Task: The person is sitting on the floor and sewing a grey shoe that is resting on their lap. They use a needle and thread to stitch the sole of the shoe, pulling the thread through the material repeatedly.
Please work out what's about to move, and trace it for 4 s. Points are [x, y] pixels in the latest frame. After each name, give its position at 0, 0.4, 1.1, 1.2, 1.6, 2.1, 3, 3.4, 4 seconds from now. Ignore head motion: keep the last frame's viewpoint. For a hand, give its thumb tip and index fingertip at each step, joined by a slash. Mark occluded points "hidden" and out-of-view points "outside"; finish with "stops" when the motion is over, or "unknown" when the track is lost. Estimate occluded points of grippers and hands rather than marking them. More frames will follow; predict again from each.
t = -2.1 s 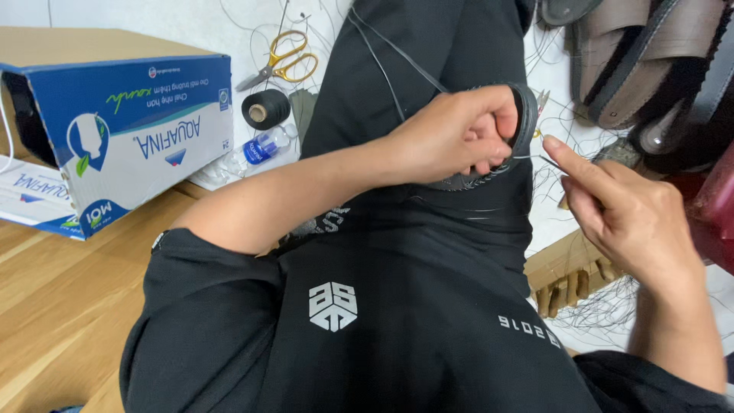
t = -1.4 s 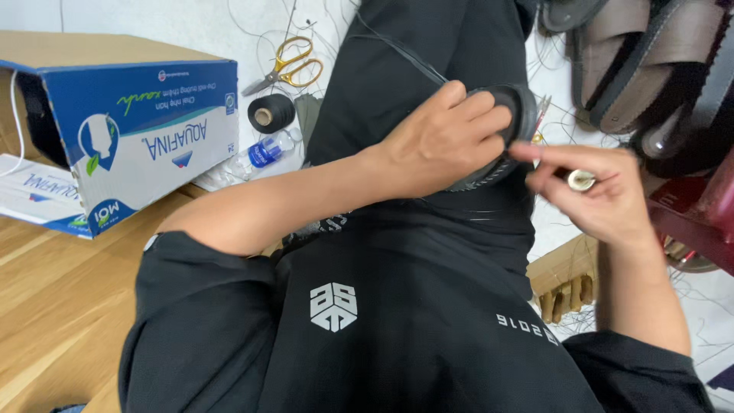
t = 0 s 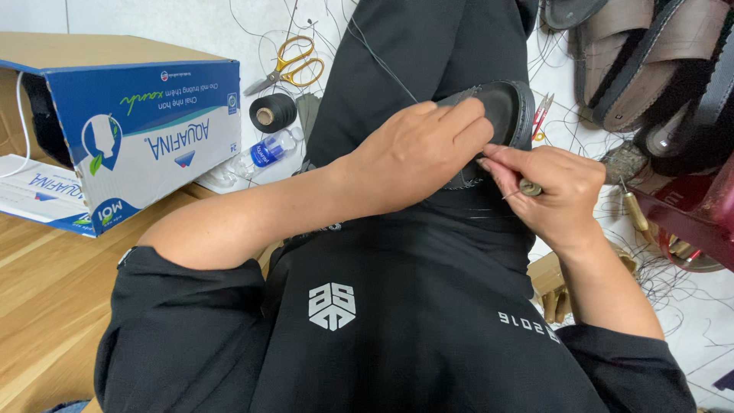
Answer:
wooden-handled stitching awl: [530, 186] [551, 175] [583, 158] [584, 154] [592, 154] [539, 160] [562, 168] [570, 160] [580, 170]
long grey stitching thread: [407, 92] [490, 139] [510, 163] [516, 161] [493, 99] [462, 108] [395, 64] [415, 82] [417, 62]
left hand: [465, 139]/[466, 151] [470, 136]/[493, 115] [487, 173]/[473, 187] [519, 116]/[532, 127] outside/[442, 19] [421, 46]/[413, 31] [503, 149]/[500, 157] [511, 144]/[499, 133] [486, 123]/[473, 139]

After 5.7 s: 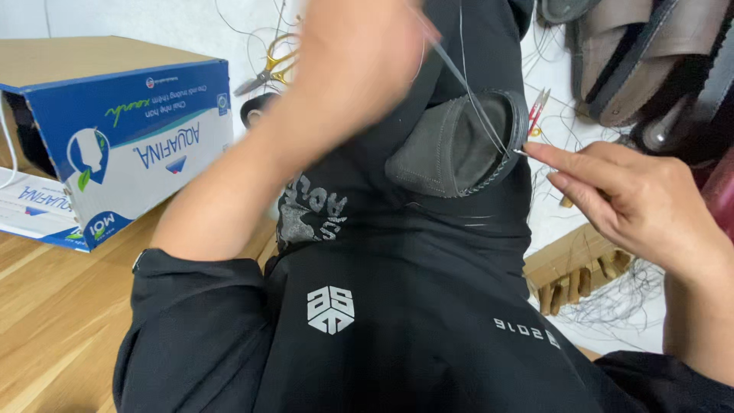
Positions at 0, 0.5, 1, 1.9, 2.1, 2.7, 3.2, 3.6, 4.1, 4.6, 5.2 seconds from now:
grey sandal with black sole: [461, 146] [472, 144] [475, 150] [486, 152] [484, 155] [468, 141] [468, 141] [468, 141] [471, 142] [471, 141] [479, 142]
wooden-handled stitching awl: [539, 159] [541, 149] [543, 162] [594, 167] [569, 163] [595, 156] [592, 137] [589, 148] [544, 152] [538, 148] [552, 162]
long grey stitching thread: [476, 106] [420, 60] [405, 68] [446, 50] [445, 54] [485, 150] [501, 86] [464, 81] [400, 52] [388, 69] [388, 72]
left hand: [449, 74]/[444, 52] [505, 179]/[508, 107] [502, 152]/[496, 140] [493, 129]/[484, 148] [486, 126]/[476, 144] [444, 169]/[432, 185] [453, 1]/outside [413, 20]/outside [501, 180]/[504, 91] [511, 180]/[498, 94] [499, 163]/[489, 145]
right hand: [560, 187]/[536, 152] [547, 175]/[543, 151] [538, 182]/[543, 139] [543, 161]/[530, 145] [506, 146]/[521, 121] [561, 192]/[563, 148] [547, 153]/[546, 153] [587, 167]/[566, 124] [567, 179]/[543, 140] [541, 168]/[549, 153] [558, 178]/[542, 140]

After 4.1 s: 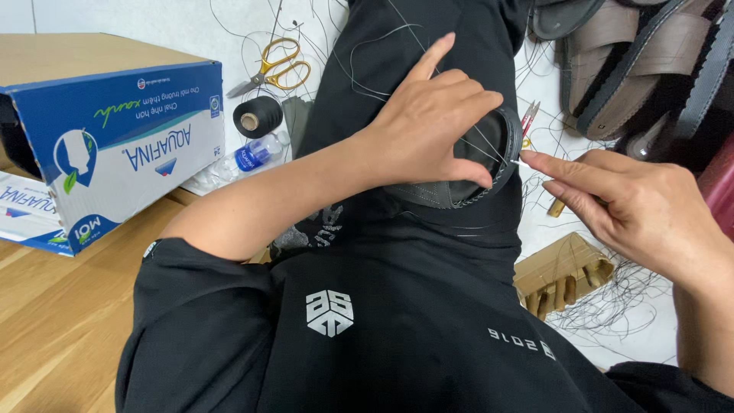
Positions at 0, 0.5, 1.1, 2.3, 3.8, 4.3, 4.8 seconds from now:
grey sandal with black sole: [464, 158] [464, 158] [473, 161] [467, 168] [472, 158] [472, 158] [454, 185]
wooden-handled stitching awl: [533, 169] [528, 164] [541, 178] [597, 146] [582, 168] [581, 118] [554, 224]
long grey stitching thread: [396, 69] [383, 85] [384, 90] [485, 141] [504, 157] [504, 88] [472, 82]
left hand: [492, 194]/[496, 109] [501, 194]/[490, 112] [491, 179]/[482, 163] [456, 124]/[458, 137] [477, 194]/[475, 214] outside/[492, 35] [403, 202]/[413, 211]
right hand: [555, 195]/[532, 158] [530, 184]/[538, 170] [547, 193]/[532, 157] [535, 147]/[552, 138] [541, 210]/[544, 146] [530, 122]/[534, 133] [538, 196]/[537, 178]

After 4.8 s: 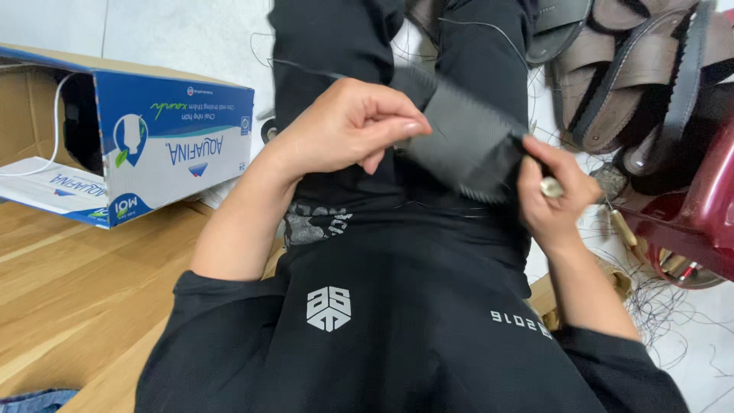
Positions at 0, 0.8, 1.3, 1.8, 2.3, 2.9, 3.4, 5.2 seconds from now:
grey sandal with black sole: [461, 135] [469, 122] [477, 127] [467, 108] stops
wooden-handled stitching awl: [550, 187] [500, 176] [499, 174] [498, 167] [527, 184] [518, 184] [530, 174] [504, 160]
long grey stitching thread: [470, 29] [428, 73] [414, 89] [393, 100] [486, 159] [467, 140] [457, 131] [457, 121]
right hand: [535, 165]/[532, 148] [510, 199]/[504, 170] [508, 197]/[502, 167] [502, 181]/[506, 175] [532, 200]/[514, 165] [486, 196]/[491, 178] [490, 171]/[487, 163] [522, 183]/[509, 154]

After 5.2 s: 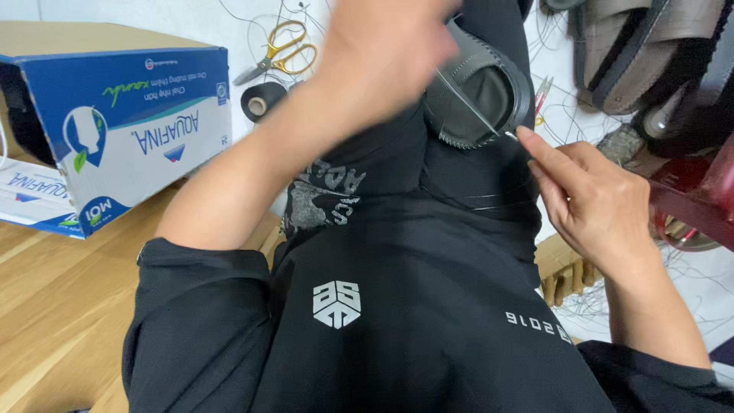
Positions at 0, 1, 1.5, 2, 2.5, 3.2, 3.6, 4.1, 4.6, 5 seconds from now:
grey sandal with black sole: [477, 92] [477, 72] [486, 95] [486, 95] [479, 83] [479, 80] [484, 94] [484, 94] [484, 94] [493, 96]
wooden-handled stitching awl: [522, 143] [520, 144] [559, 159] [582, 176] [665, 192] [649, 162] [554, 152] [617, 140] [527, 139] [533, 138]
long grey stitching thread: [468, 103] [408, 45] [482, 123] [485, 119] [489, 131] [502, 137] [504, 141] [485, 105] [479, 106] [489, 113]
left hand: [463, 78]/[466, 54] [490, 146]/[492, 133] [438, 95]/[441, 105] [470, 68]/[461, 86] [478, 123]/[467, 118] [485, 131]/[480, 119] [521, 84]/[531, 95] outside/[482, 9] [486, 104]/[499, 70] [492, 147]/[508, 79]
right hand: [542, 172]/[529, 138] [525, 161]/[534, 130] [564, 174]/[550, 139] [532, 192]/[534, 154] [677, 155]/[692, 167] [654, 137]/[659, 143] [518, 173]/[519, 153] [553, 144]/[561, 144] [550, 162]/[531, 132] [549, 162]/[536, 129]

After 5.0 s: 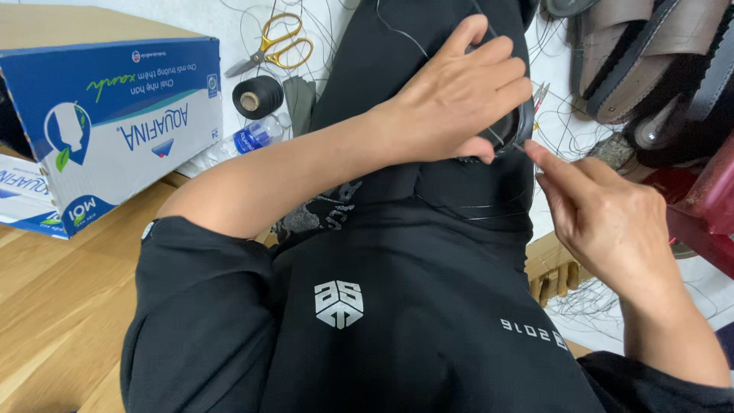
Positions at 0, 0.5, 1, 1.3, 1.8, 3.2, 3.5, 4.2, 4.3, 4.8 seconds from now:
grey sandal with black sole: [493, 112] [485, 116] [486, 90] [491, 112] [491, 112] [491, 112] [491, 112] [481, 111] [480, 114] [450, 137]
wooden-handled stitching awl: [530, 156] [534, 159] [524, 162] [540, 165] [568, 185] [629, 106] [530, 154] [512, 146] [507, 157] [476, 205]
long grey stitching thread: [487, 128] [491, 133] [426, 73] [484, 135] [495, 138] [419, 54] [457, 95] [399, 50] [400, 51] [396, 129]
left hand: [489, 162]/[509, 98] [497, 111]/[482, 117] [480, 164]/[490, 147] [456, 115]/[454, 115] [479, 92]/[463, 114] [525, 151]/[529, 136] [433, 15]/[413, 41] [485, 163]/[490, 103] [475, 173]/[486, 117] [458, 245]/[448, 219]
right hand: [545, 181]/[534, 147] [537, 173]/[541, 150] [520, 178]/[528, 146] [538, 189]/[530, 150] [522, 192]/[520, 162] [597, 128]/[606, 102] [547, 176]/[531, 144] [518, 163]/[520, 147] [510, 180]/[513, 164] [479, 225]/[483, 216]

